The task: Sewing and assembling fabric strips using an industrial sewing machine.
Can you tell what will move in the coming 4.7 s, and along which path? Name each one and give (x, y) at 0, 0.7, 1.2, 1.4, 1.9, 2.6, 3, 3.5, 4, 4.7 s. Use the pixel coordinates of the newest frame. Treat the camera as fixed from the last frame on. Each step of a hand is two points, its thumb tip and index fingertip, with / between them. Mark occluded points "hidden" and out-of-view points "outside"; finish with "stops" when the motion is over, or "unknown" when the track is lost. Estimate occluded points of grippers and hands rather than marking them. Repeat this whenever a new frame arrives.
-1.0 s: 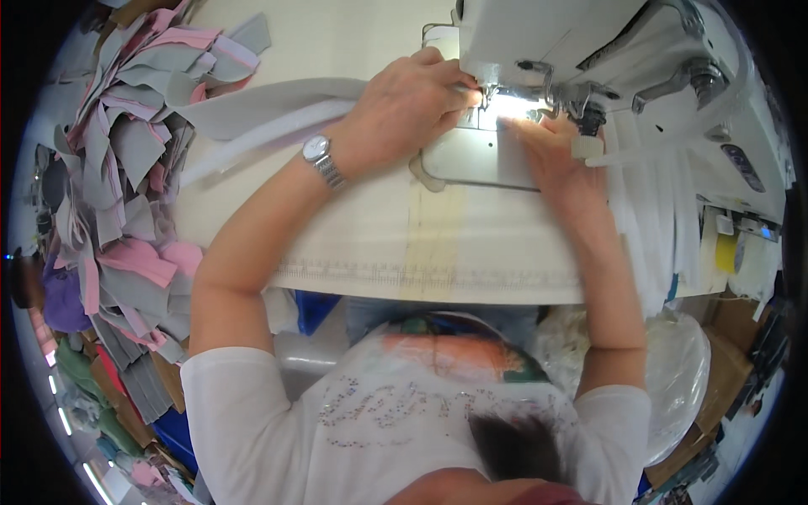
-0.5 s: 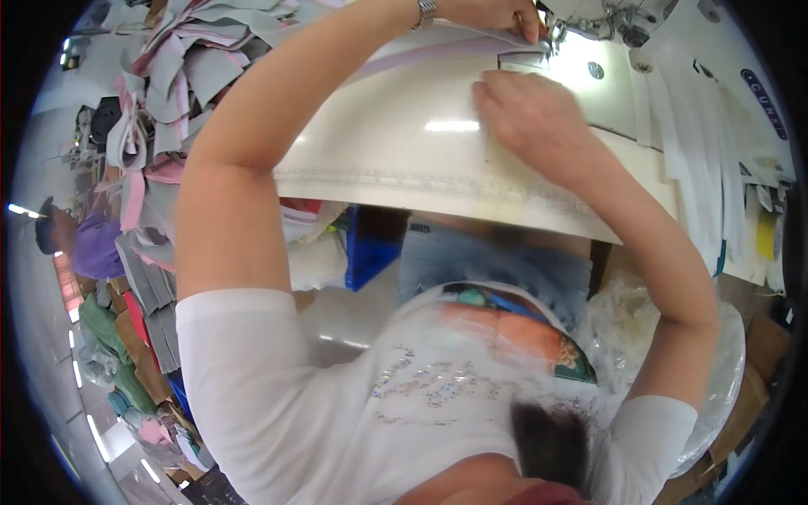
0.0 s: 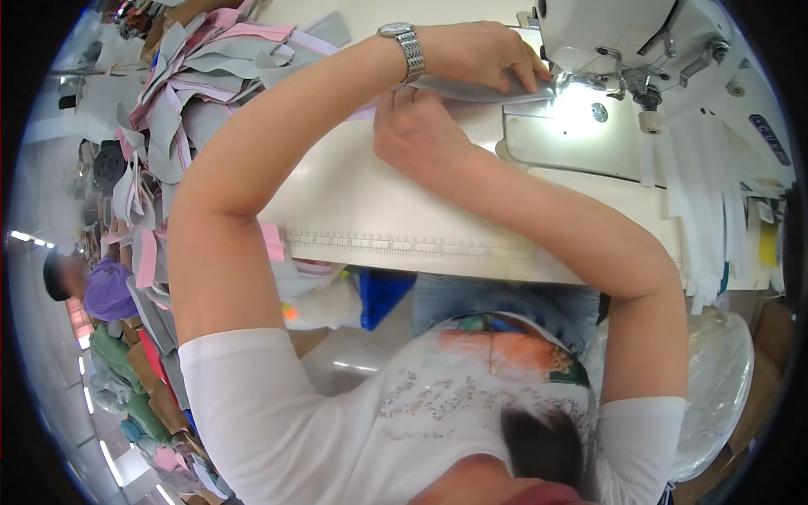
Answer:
gray and pink layered fabric strip: (436, 87) (390, 196) (496, 219) (500, 215) (518, 220) (530, 212) (525, 201) (509, 238) (535, 232) (533, 264)
left hand: (504, 84)/(532, 90) (531, 105)/(512, 101) (532, 127)/(536, 118) (542, 142)/(549, 126) (542, 158)/(543, 139) (543, 170)/(552, 146) (547, 148)/(549, 132) (474, 299)/(469, 277) (506, 316)/(502, 302) (500, 340)/(494, 301)
right hand: (408, 134)/(407, 118) (452, 214)/(451, 210) (553, 235)/(544, 209) (557, 217)/(556, 203) (567, 218)/(564, 205) (571, 221)/(562, 201) (571, 192)/(563, 174) (559, 193)/(563, 164) (532, 242)/(547, 189) (526, 287)/(523, 282)

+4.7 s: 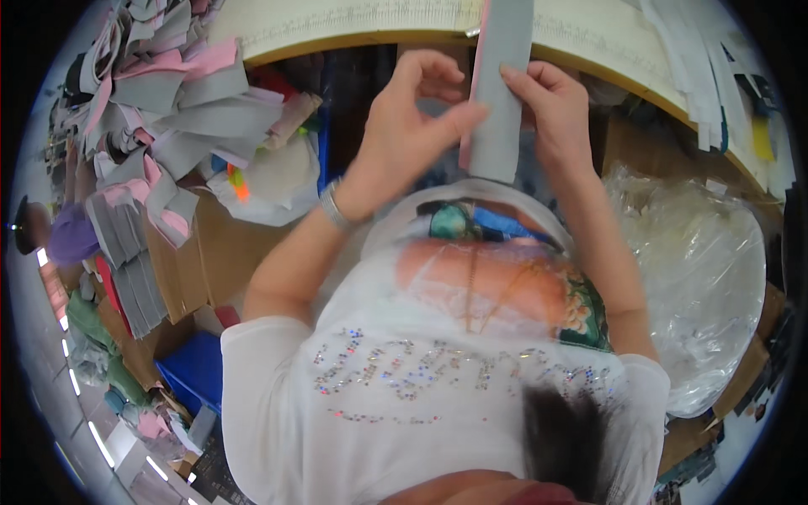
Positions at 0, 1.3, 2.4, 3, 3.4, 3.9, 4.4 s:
gray and pink layered fabric strip: (505, 32) outside (497, 27) (502, 25) (499, 14) outside outside
left hand: (480, 121)/(466, 80) (563, 59)/(570, 10) (485, 17)/(496, 1) (503, 32)/(514, 7) (497, 53)/(507, 17) (498, 29)/outside outside
right hand: (502, 67)/(499, 73) (539, 177)/(522, 159) (477, 209)/(490, 207) (489, 209)/(497, 204) (483, 203)/(493, 200) (496, 171)/(505, 168) (518, 108)/(523, 103)

